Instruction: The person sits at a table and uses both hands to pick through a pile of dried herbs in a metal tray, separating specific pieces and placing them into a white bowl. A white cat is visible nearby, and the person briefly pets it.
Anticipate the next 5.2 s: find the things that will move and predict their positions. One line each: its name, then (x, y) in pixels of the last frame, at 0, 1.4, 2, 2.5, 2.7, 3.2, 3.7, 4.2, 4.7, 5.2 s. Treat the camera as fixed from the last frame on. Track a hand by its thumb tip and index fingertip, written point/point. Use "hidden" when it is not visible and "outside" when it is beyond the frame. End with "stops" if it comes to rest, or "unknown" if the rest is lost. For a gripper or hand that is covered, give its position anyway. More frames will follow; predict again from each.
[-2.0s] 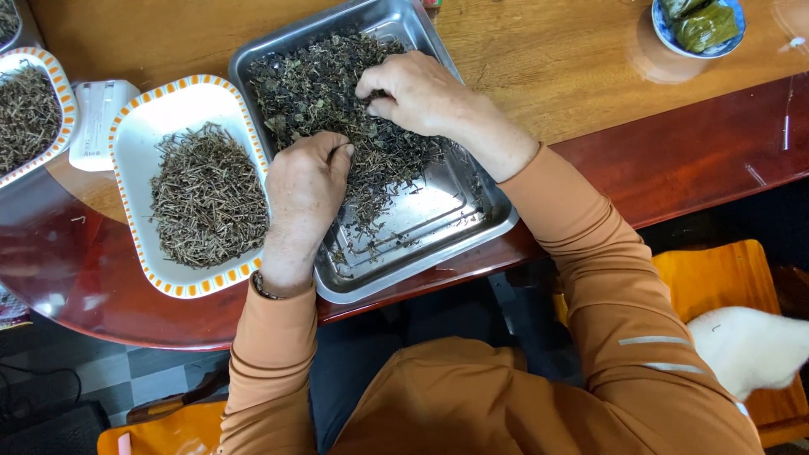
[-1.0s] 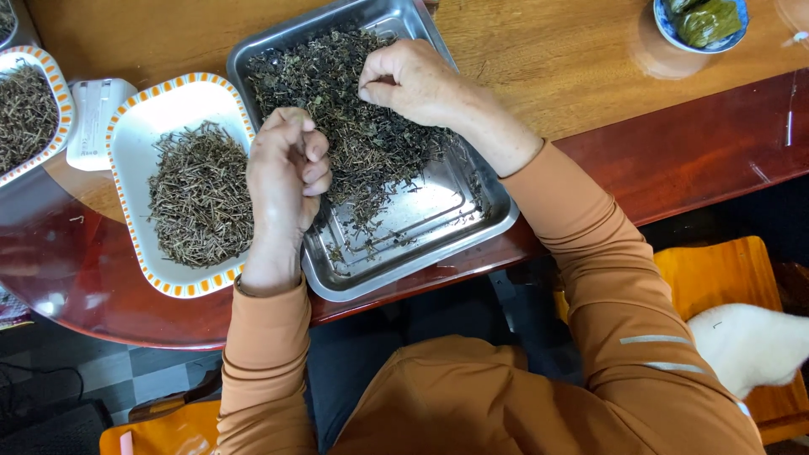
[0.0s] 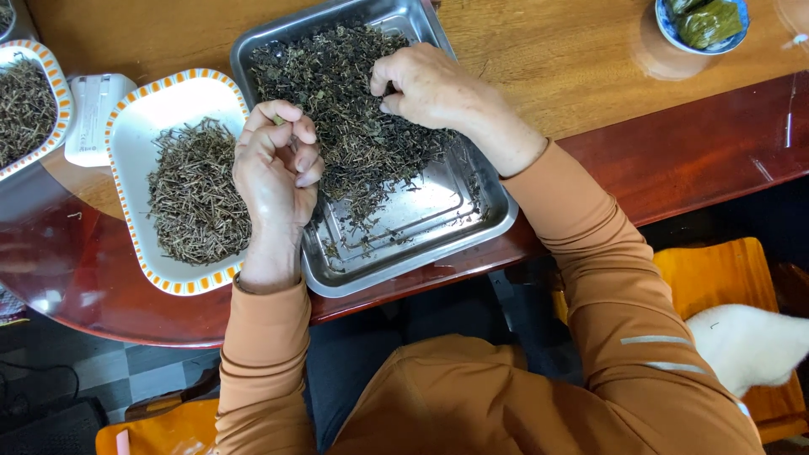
left hand: (294, 129)/(294, 116) (316, 113)/(325, 120) (330, 123)/(334, 114) (350, 144)/(342, 133) (353, 153)/(345, 146) (345, 149)/(345, 145) (348, 130)/(356, 125) (287, 118)/(287, 115) (294, 118)/(298, 106) (349, 124)/(351, 129)
right hand: (383, 108)/(374, 96) (357, 87)/(358, 88) (363, 152)/(350, 150) (368, 91)/(372, 92) (374, 94)/(368, 85) (373, 155)/(358, 144) (365, 112)/(363, 110) (363, 112)/(345, 119) (372, 130)/(364, 138) (358, 95)/(366, 108)

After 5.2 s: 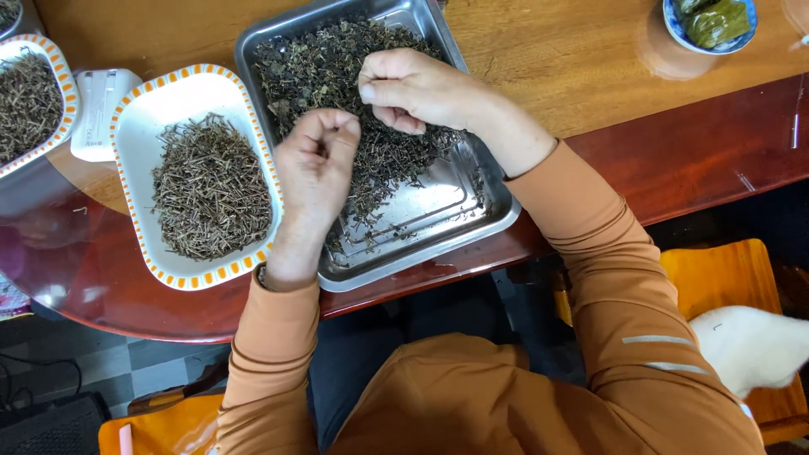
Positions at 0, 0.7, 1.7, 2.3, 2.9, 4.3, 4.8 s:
left hand: (353, 122)/(355, 127) (346, 119)/(355, 110) (373, 148)/(367, 139) (365, 148)/(378, 117) (368, 150)/(372, 139) (354, 132)/(352, 136) (356, 135)/(362, 140)
right hand: (362, 93)/(370, 106) (377, 115)/(381, 120) (401, 139)/(412, 147) (399, 69)/(404, 51) (394, 146)/(395, 145) (367, 95)/(383, 103) (370, 103)/(364, 105)

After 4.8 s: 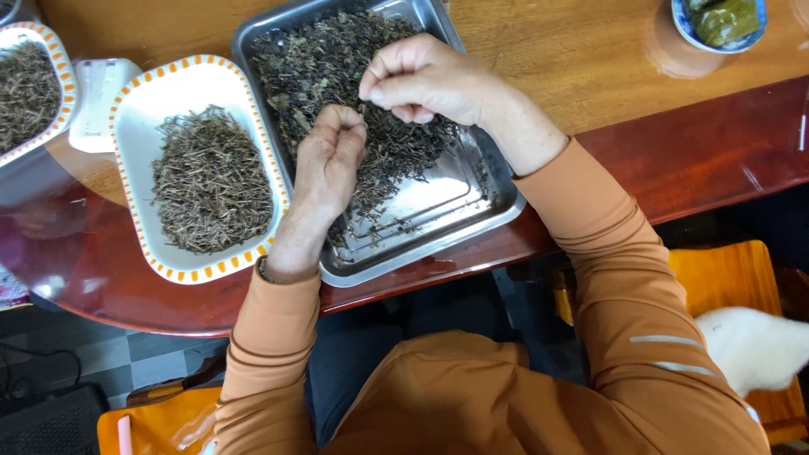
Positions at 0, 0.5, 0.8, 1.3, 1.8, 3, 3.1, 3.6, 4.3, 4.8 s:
left hand: (358, 129)/(364, 134) (366, 124)/(365, 141) (349, 115)/(355, 124) (332, 109)/(345, 110) (373, 130)/(369, 126) (379, 134)/(373, 133) (374, 126)/(364, 130) (334, 93)/(342, 112) (309, 87)/(322, 107) (345, 105)/(348, 98)
right hand: (372, 96)/(366, 99) (360, 112)/(365, 115) (359, 88)/(370, 98) (353, 97)/(365, 103) (369, 95)/(371, 95) (389, 152)/(388, 150) (386, 148)/(387, 148) (377, 89)/(380, 103) (364, 103)/(365, 89) (356, 112)/(357, 105)

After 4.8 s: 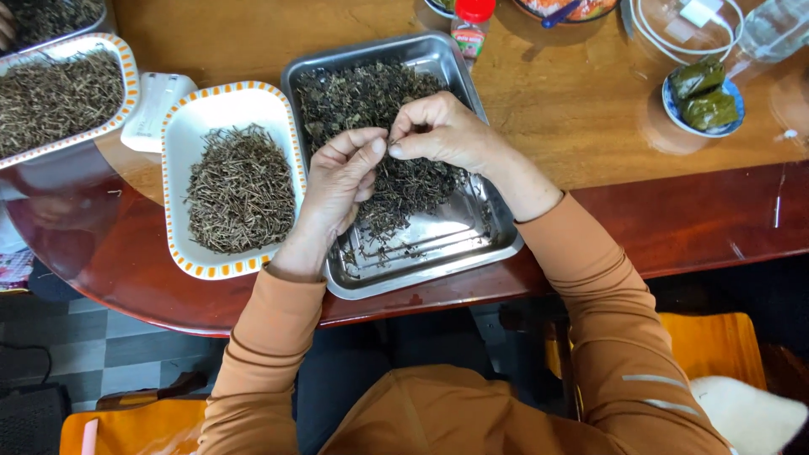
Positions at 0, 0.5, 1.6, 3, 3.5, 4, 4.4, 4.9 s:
left hand: (379, 142)/(382, 137) (371, 145)/(369, 139) (362, 134)/(367, 126) (388, 159)/(390, 149) (386, 160)/(385, 148) (388, 163)/(388, 150) (374, 149)/(380, 139) (400, 175)/(397, 171)
right hand: (388, 149)/(390, 144) (401, 155)/(399, 149) (392, 153)/(389, 158) (439, 121)/(431, 115) (500, 136)/(483, 146) (467, 149)/(463, 162) (408, 141)/(405, 143) (418, 175)/(423, 165)

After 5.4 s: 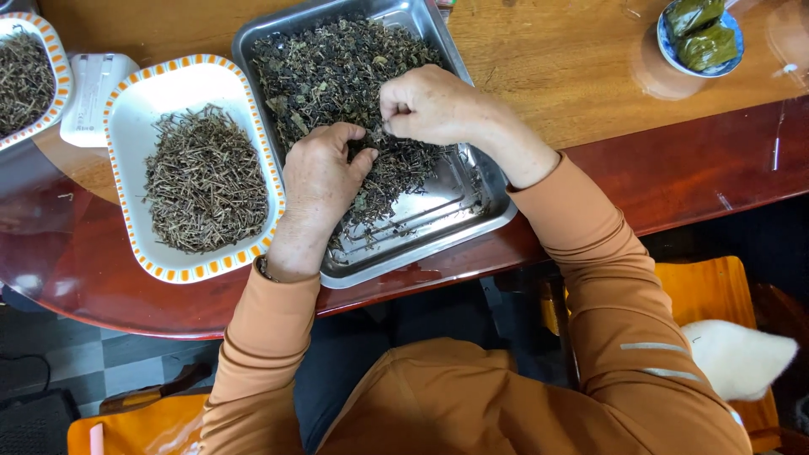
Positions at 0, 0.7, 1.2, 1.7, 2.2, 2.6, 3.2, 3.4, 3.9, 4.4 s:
left hand: (372, 153)/(360, 132) (373, 132)/(363, 116) (342, 113)/(340, 117) (306, 116)/(310, 117) (341, 110)/(356, 118) (368, 150)/(369, 130) (366, 132)/(365, 131) (361, 120)/(359, 130) (356, 121)/(364, 125) (370, 134)/(368, 123)
right hand: (388, 129)/(390, 134) (376, 100)/(385, 113) (383, 85)/(386, 92) (383, 138)/(390, 140) (383, 139)/(389, 143) (391, 126)/(400, 128) (395, 113)/(401, 106) (387, 140)/(390, 139) (391, 142)/(390, 139) (380, 120)/(385, 121)

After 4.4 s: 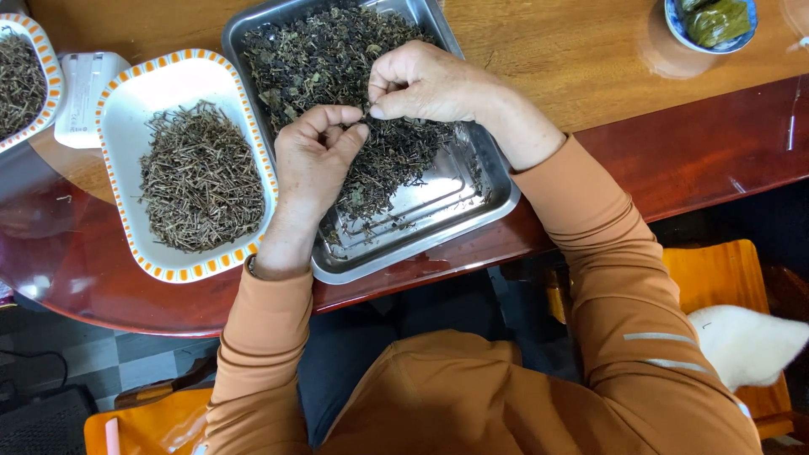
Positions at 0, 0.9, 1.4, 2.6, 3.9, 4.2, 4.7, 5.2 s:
left hand: (365, 126)/(362, 115) (294, 105)/(309, 112) (353, 126)/(354, 124) (324, 124)/(316, 108) (358, 143)/(355, 148) (353, 130)/(353, 136) (362, 151)/(360, 139) (360, 141)/(361, 138)
right hand: (375, 112)/(380, 112) (375, 152)/(381, 135) (376, 112)/(380, 119) (389, 84)/(388, 70) (383, 149)/(397, 159) (395, 145)/(402, 159) (390, 149)/(406, 157) (381, 125)/(392, 125)

